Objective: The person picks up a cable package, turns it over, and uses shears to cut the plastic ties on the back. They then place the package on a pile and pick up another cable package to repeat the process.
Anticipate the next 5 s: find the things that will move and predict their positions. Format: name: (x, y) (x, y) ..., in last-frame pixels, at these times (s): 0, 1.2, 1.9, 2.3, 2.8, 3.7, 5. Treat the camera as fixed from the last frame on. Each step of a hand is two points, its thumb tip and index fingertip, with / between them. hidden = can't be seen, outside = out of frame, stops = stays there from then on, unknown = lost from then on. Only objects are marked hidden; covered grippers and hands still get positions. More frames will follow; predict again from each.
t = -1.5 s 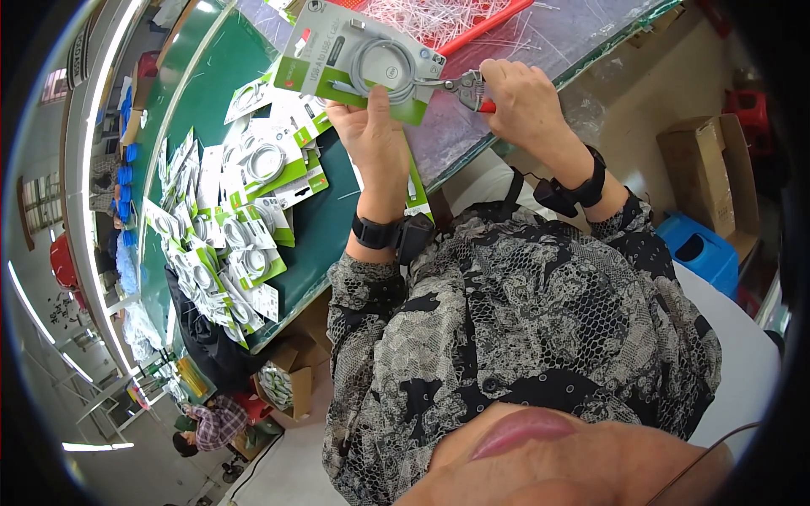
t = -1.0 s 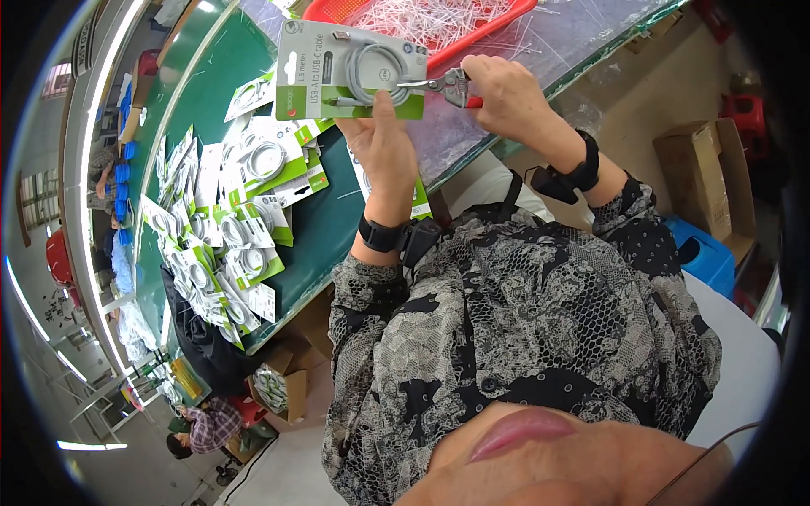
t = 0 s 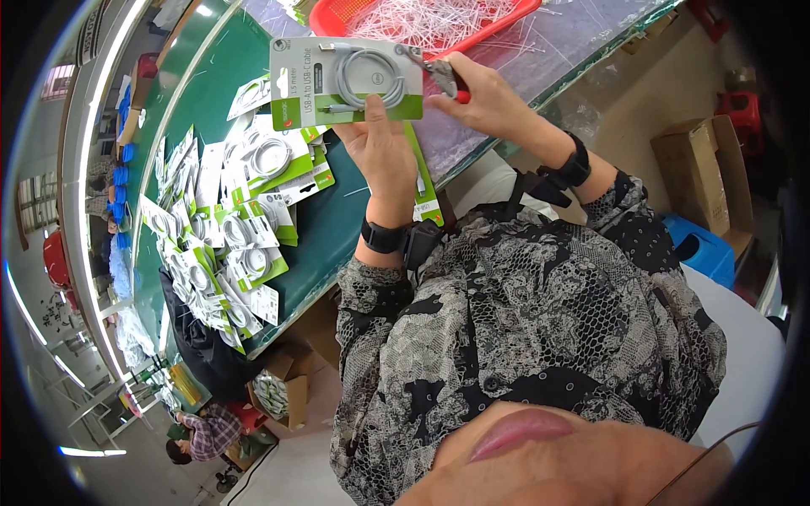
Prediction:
red-handled metal shears: (442, 75) (467, 60) (468, 99) (447, 119) (461, 92) (463, 90) (492, 88)
green and white cable package: (423, 197) (423, 197) (342, 197) (366, 152) (400, 102) (412, 100) (431, 67)
left hand: (374, 99)/(335, 83) (332, 300)/(316, 291) (349, 182)/(336, 167) (338, 131)/(359, 99) (395, 79)/(405, 62) (407, 78)/(416, 61) (412, 74)/(396, 54)
right hand: (441, 103)/(444, 78) (464, 55)/(454, 34) (464, 109)/(453, 85) (470, 129)/(458, 100) (478, 111)/(475, 85) (481, 109)/(478, 87) (491, 102)/(499, 84)

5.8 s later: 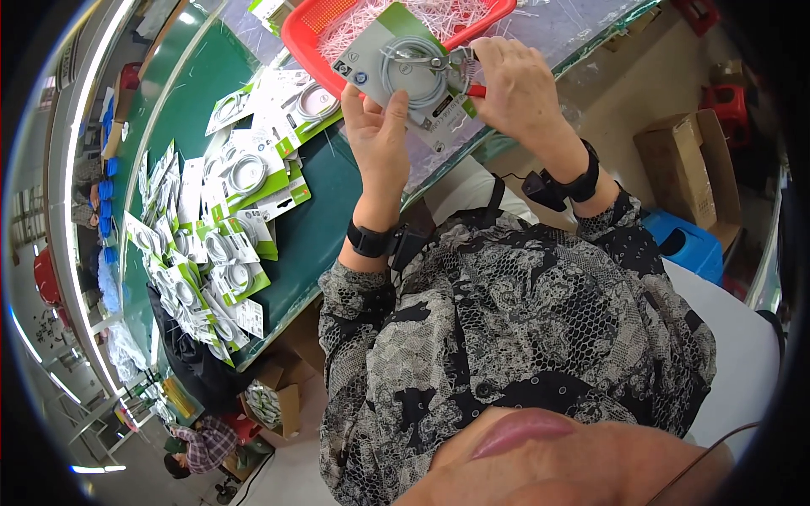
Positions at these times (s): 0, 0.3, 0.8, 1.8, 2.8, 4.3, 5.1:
red-handled metal shears: (457, 68) (455, 70) (431, 44) (490, 42) (429, 112) (406, 89) (363, 98)
green and white cable package: (408, 76) (413, 85) (422, 102) hidden hidden hidden hidden
green and white cable package: (308, 109) (308, 109) (308, 109) (308, 109) (286, 155) (318, 148) (333, 149)
left hand: (400, 93)/(372, 71) (410, 98)/(375, 74) (417, 114)/(383, 82) (347, 307)/(333, 288) (330, 194)/(311, 157) (348, 189)/(351, 147) (354, 187)/(357, 147)
right hand: (482, 80)/(480, 51) (481, 80)/(477, 56) (425, 62)/(429, 36) (471, 59)/(463, 37) (442, 123)/(430, 92) (440, 70)/(417, 58) (390, 82)/(358, 75)

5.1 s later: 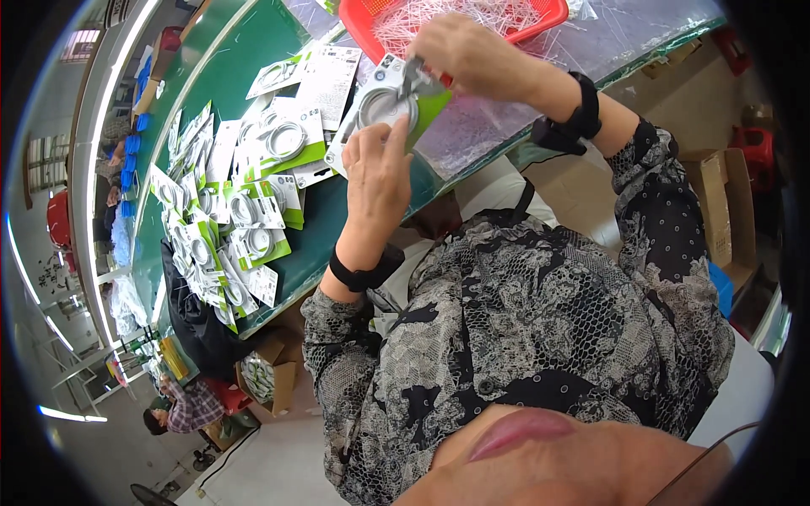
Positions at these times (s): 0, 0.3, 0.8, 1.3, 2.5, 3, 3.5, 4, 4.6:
red-handled metal shears: (415, 76) (416, 90) (451, 76) (481, 66) (481, 73) (478, 85) (472, 119) (442, 143) (507, 141)
green and white cable package: (383, 114) (383, 102) (378, 89) (389, 80) (437, 90) (445, 87) (384, 300) (373, 350) hidden
green and white cable package: (252, 209) (252, 209) (252, 209) (252, 209) (252, 209) (252, 209) (252, 209) (252, 209) (273, 205)
left hand: (394, 157)/(403, 119) (400, 149)/(405, 110) (392, 137)/(384, 94) (357, 108)/(359, 81) (410, 100)/(415, 74) (422, 94)/(425, 69) (402, 333)/(381, 299) (315, 309)/(302, 305) (260, 215)/(246, 216)
right hand: (441, 65)/(414, 53) (436, 69)/(408, 60) (472, 1)/outside (496, 79)/(493, 48) (502, 87)/(494, 58) (495, 98)/(498, 79) (463, 137)/(454, 118) (441, 159)/(428, 141) (501, 157)/(493, 136)

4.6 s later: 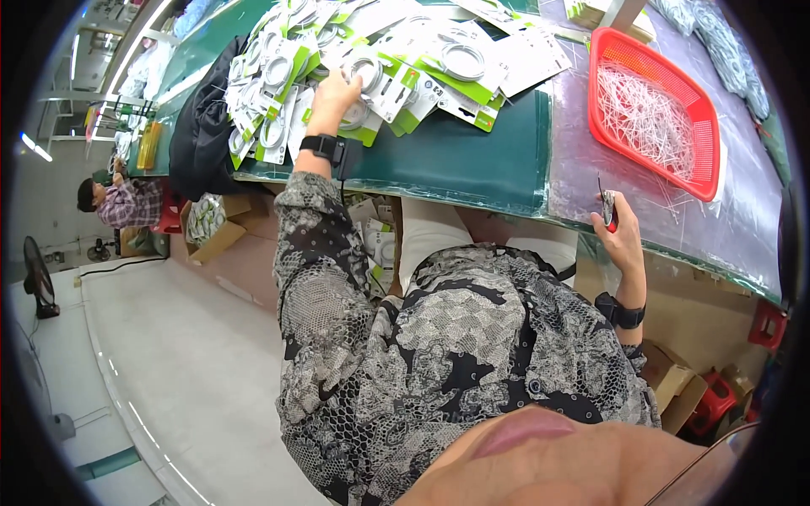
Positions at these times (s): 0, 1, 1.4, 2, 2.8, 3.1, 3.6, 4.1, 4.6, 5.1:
red-handled metal shears: (609, 209) (602, 138) (613, 149) (621, 156) (664, 112) (639, 127) (621, 157) (619, 154) (622, 179) (639, 190)
green and white cable package: (371, 81) (551, 93) (576, 107) (596, 116) (593, 152) (589, 153) (596, 143) (604, 145) (604, 136) (625, 150)
left hand: (353, 78)/(337, 68) (525, 43)/(575, 55) (578, 67)/(599, 76) (603, 90)/(616, 93) (618, 134)/(622, 120) (617, 134)/(623, 124) (619, 136)/(625, 126) (625, 141)/(632, 132) (625, 132)/(631, 120) (622, 117)/(625, 110)
right hand: (596, 214)/(603, 197) (601, 158)/(617, 141) (613, 167)/(628, 154) (620, 173)/(634, 166) (644, 104)/(639, 98) (622, 130)/(620, 124) (621, 174)/(634, 164) (615, 171)/(630, 164) (623, 195)/(637, 184) (631, 194)/(643, 194)

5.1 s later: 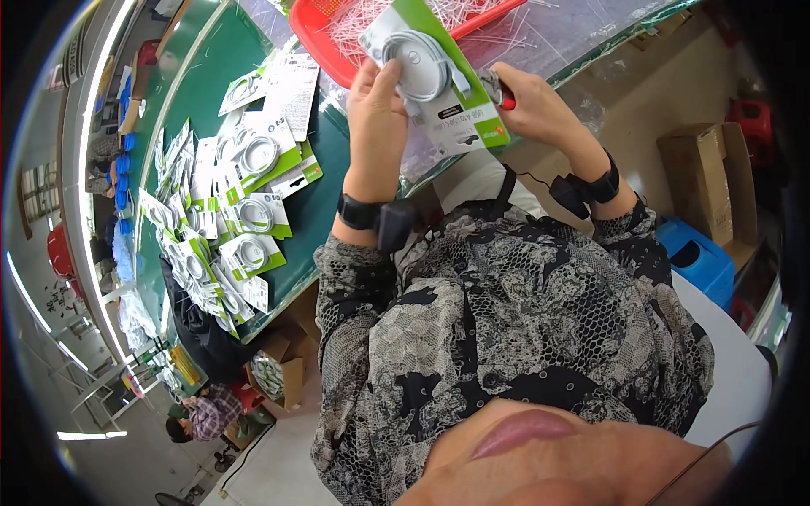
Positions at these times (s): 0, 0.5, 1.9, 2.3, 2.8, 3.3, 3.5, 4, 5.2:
red-handled metal shears: (492, 87) (475, 69) (404, 120) outside (395, 259) (397, 256) (397, 251) (389, 241) (411, 63)
green and white cable package: (433, 78) (418, 65) (417, 149) (353, 304) (383, 308) (383, 308) (383, 308) (383, 308) hidden
green and white cable package: (252, 254) (252, 254) (252, 254) (252, 254) (252, 254) (268, 258) (274, 259) (246, 290) (307, 80)
left hand: (389, 64)/(389, 51) (405, 76)/(396, 54) (400, 145)/(381, 100) (345, 314)/(322, 292) (321, 310)/(312, 309) (268, 234)/(257, 226) (267, 238)/(263, 226) (257, 272)/(242, 269) (334, 114)/(317, 79)
right hand: (489, 101)/(499, 86) (488, 81)/(500, 64) (411, 91)/(392, 83) (439, 2)/outside (393, 269)/(399, 251) (403, 278)/(403, 258) (402, 272)/(403, 255) (402, 263)/(391, 243) (439, 86)/(433, 38)

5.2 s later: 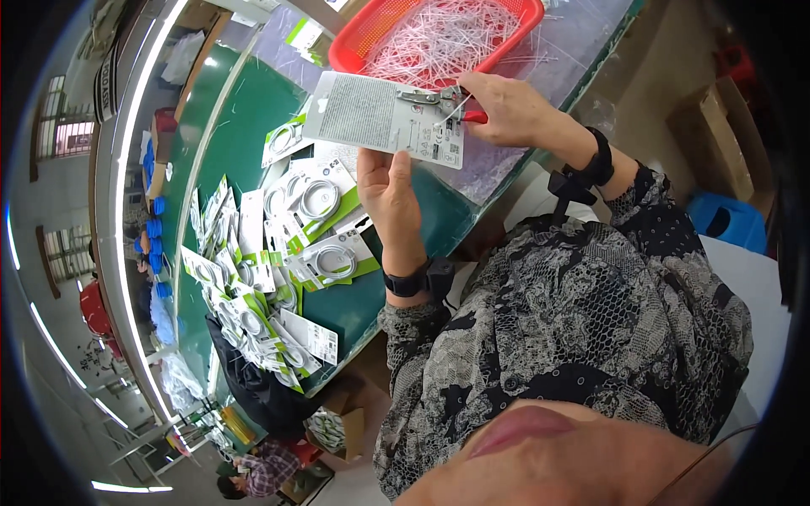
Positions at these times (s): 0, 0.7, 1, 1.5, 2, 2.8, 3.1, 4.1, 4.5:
red-handled metal shears: (448, 101) (458, 85) (459, 97) (442, 65) (462, 87) (476, 99) (451, 95) (453, 128) (433, 154)
green and white cable package: (383, 119) (395, 79) (393, 93) (368, 84) (376, 89) (380, 86) (384, 83) (342, 148) (325, 160)
left hand: (398, 151)/(376, 123) (403, 114)/(382, 81) (401, 129)/(375, 93) (393, 125)/(353, 89) (387, 114)/(364, 86) (404, 107)/(374, 83) (412, 107)/(378, 80) (339, 126)/(350, 96) (329, 139)/(332, 105)
right hand: (474, 118)/(461, 77) (471, 106)/(466, 85) (469, 124)/(463, 104) (457, 96)/(462, 61) (483, 109)/(481, 82) (499, 124)/(492, 95) (475, 114)/(466, 84) (477, 141)/(459, 112) (460, 163)/(440, 134)

